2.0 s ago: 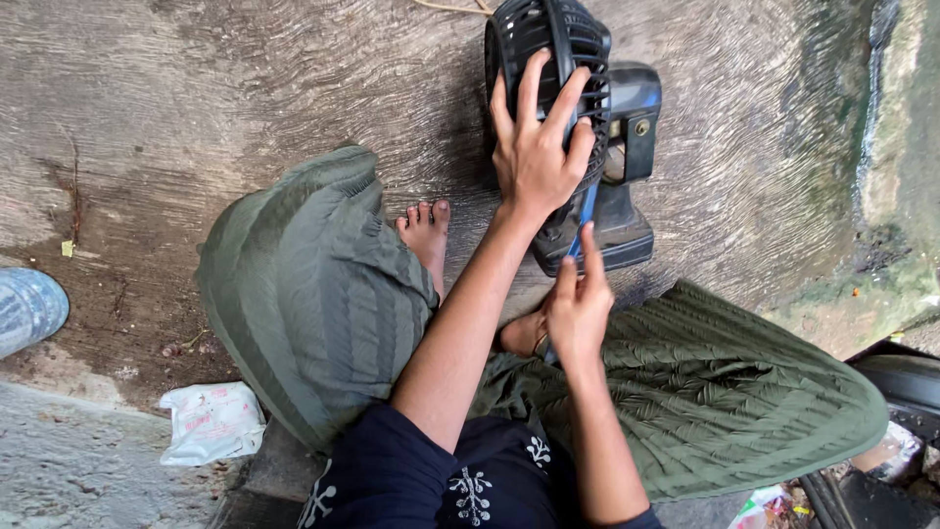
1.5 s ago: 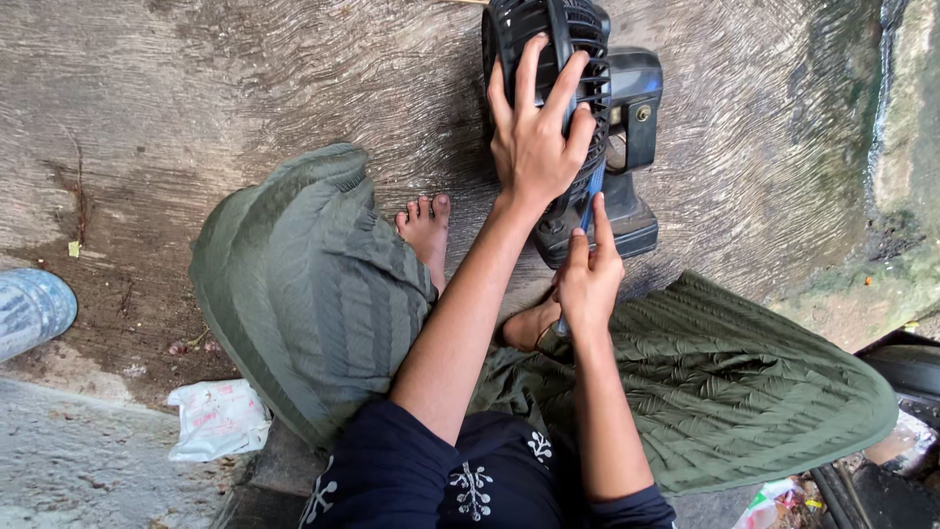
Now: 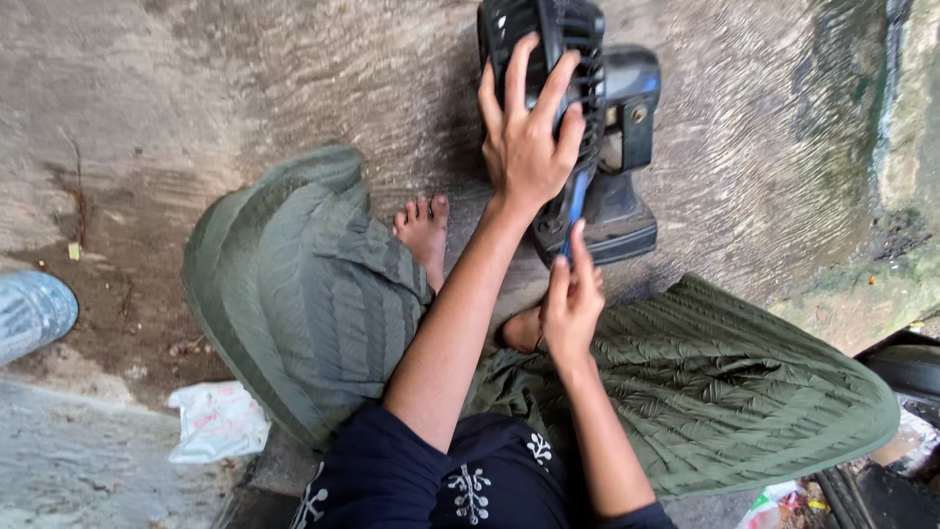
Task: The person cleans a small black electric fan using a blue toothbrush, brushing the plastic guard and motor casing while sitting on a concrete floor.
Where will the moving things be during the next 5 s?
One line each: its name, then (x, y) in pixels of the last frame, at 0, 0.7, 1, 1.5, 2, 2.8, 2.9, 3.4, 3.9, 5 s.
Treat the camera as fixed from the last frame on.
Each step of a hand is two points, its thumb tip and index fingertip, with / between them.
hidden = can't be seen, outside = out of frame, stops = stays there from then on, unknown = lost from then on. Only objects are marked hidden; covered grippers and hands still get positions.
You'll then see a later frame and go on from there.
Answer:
blue toothbrush: (573, 228) (579, 232) (587, 211) (586, 241) (592, 224) (615, 221) (634, 204) (628, 201) (629, 200) (613, 184)
left hand: (572, 109)/(573, 60) (575, 108)/(574, 58) (573, 110)/(573, 58) (568, 113)/(570, 59) (567, 115)/(565, 63) (562, 120)/(564, 67) (558, 122)/(561, 71) (557, 118)/(557, 65) (548, 117)/(549, 66) (541, 120)/(542, 69)
right hand: (560, 261)/(582, 226) (569, 266)/(589, 229) (579, 250)/(596, 213) (578, 258)/(597, 224) (583, 261)/(600, 222) (634, 252)/(615, 211) (657, 233)/(639, 193) (647, 229)/(631, 191) (646, 223)/(622, 181) (623, 211)/(612, 169)

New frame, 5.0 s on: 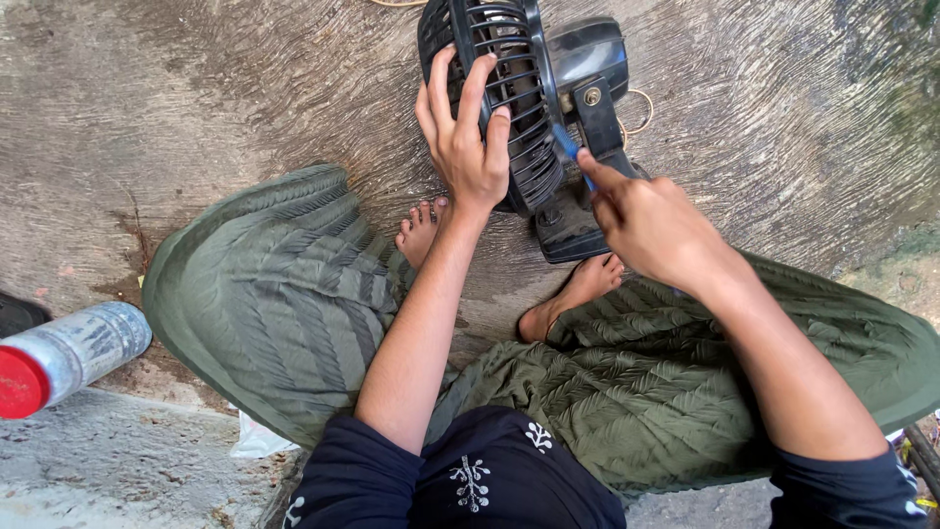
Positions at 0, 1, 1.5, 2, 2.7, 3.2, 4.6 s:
small black electric fan: (540, 100) (538, 100) (535, 98) (537, 100) (537, 100) (540, 101) (525, 112)
blue toothbrush: (583, 166) (586, 168) (585, 153) (601, 158) (605, 154) (585, 160) (561, 272)
right hand: (593, 194)/(583, 149) (613, 207)/(597, 163) (610, 209)/(587, 140) (619, 197)/(608, 146) (624, 185)/(615, 139) (597, 188)/(584, 145) (554, 284)/(568, 246)

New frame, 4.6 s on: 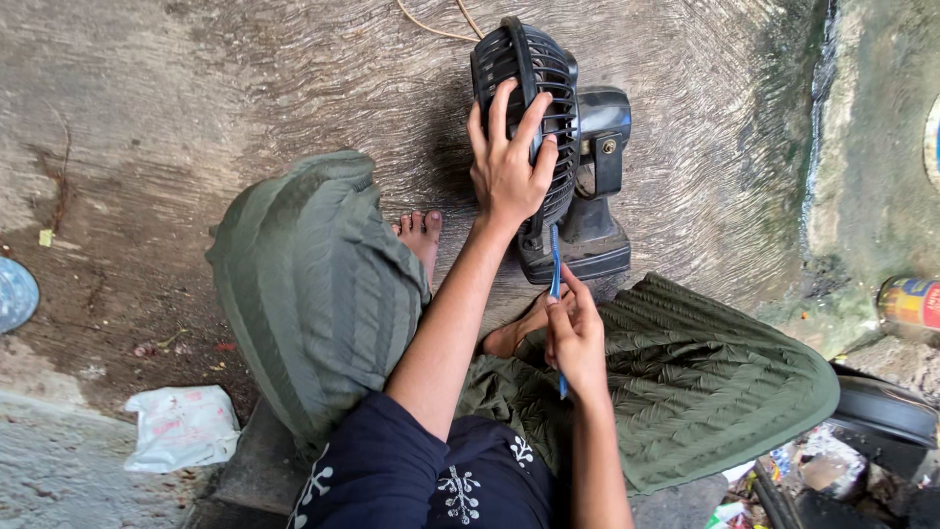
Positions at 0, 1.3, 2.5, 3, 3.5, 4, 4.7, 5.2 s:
blue toothbrush: (557, 291) (551, 259) (551, 253) (547, 270) (543, 263) (550, 265) (546, 266) (551, 226)
right hand: (552, 300)/(562, 269) (549, 288)/(537, 268) (544, 279)/(527, 274) (551, 290)/(532, 288) (543, 276)/(523, 275) (547, 290)/(527, 292) (540, 289)/(521, 292) (554, 257)/(539, 264)

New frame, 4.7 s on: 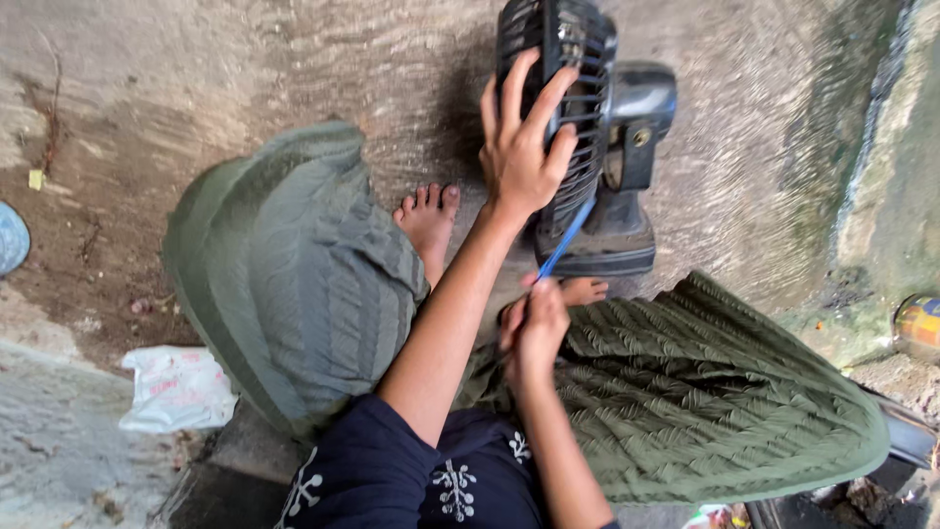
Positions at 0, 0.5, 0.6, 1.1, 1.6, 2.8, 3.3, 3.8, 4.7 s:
small black electric fan: (590, 132) (596, 132) (605, 132) (633, 160) (608, 164) (590, 168) stops
blue toothbrush: (557, 256) (567, 212) (581, 222) (600, 242) (572, 199) (565, 234) (545, 235) (569, 207) (561, 211)
left hand: (568, 122)/(570, 69) (563, 123)/(565, 70) (563, 120)/(567, 65) (574, 113)/(562, 40) (558, 108)/(534, 42) (551, 106)/(493, 53) (557, 108)/(498, 45) (546, 111)/(490, 50) (554, 113)/(509, 48)
right hand: (547, 280)/(526, 281) (566, 247)/(549, 253) (577, 254)/(561, 261) (586, 277)/(571, 274) (566, 243)/(559, 237) (561, 280)/(550, 273) (539, 283)/(531, 281) (572, 257)/(557, 253) (564, 258)/(551, 260)

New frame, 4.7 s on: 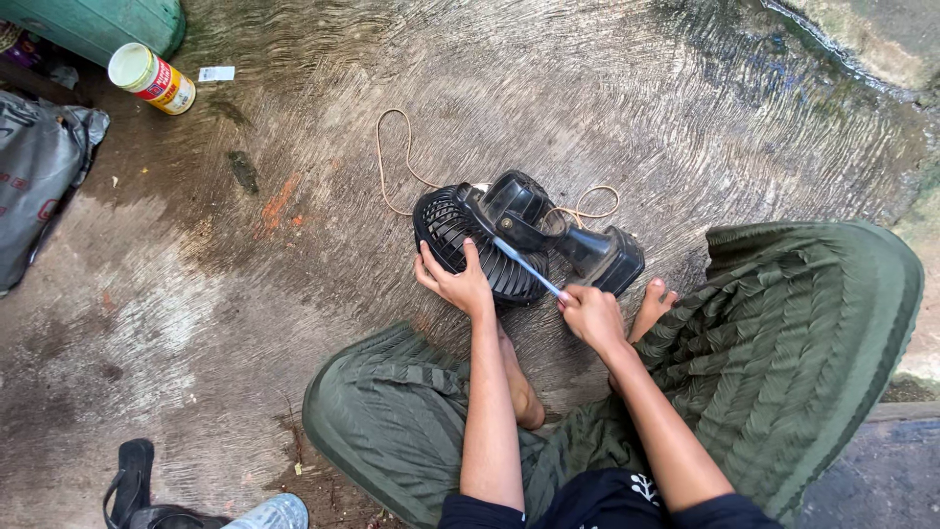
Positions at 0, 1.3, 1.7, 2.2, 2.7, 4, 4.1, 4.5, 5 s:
right hand: (563, 297)/(562, 304) (564, 297)/(567, 314) (569, 298)/(570, 318) (570, 307)/(572, 326) (568, 306)/(570, 324) (551, 313)/(543, 329) (550, 309)/(539, 325) (560, 286)/(545, 291) (547, 292)/(563, 299)

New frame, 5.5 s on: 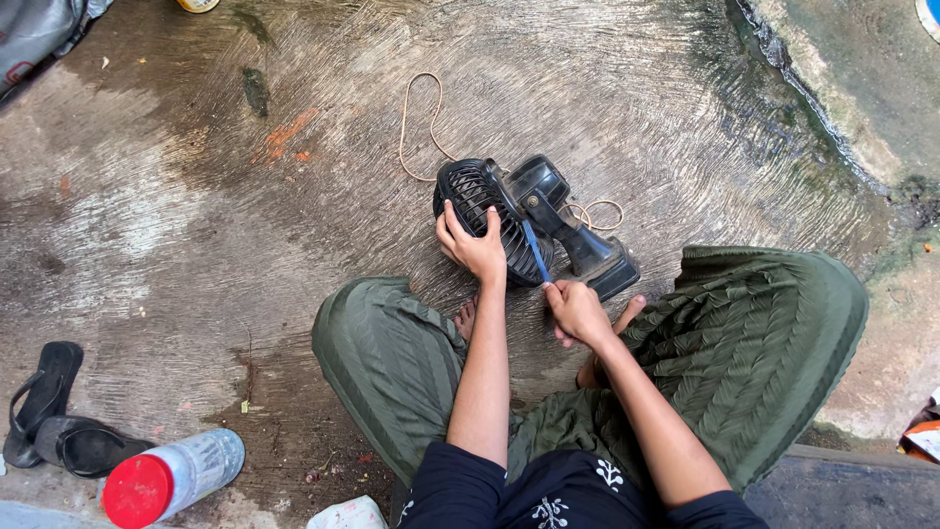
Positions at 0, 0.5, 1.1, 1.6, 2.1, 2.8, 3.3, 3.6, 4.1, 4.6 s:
blue toothbrush: (540, 264) (548, 284) (538, 268) (533, 282) (528, 275) (530, 275) (526, 289) (541, 255) (554, 234) (549, 226)
right hand: (551, 288)/(557, 307) (556, 291)/(552, 314) (540, 291)/(534, 315) (532, 309)/(526, 332) (530, 302)/(524, 327) (532, 287)/(522, 309) (525, 306)/(518, 332) (546, 269)/(544, 296) (574, 245)/(590, 265) (575, 237)/(578, 242)

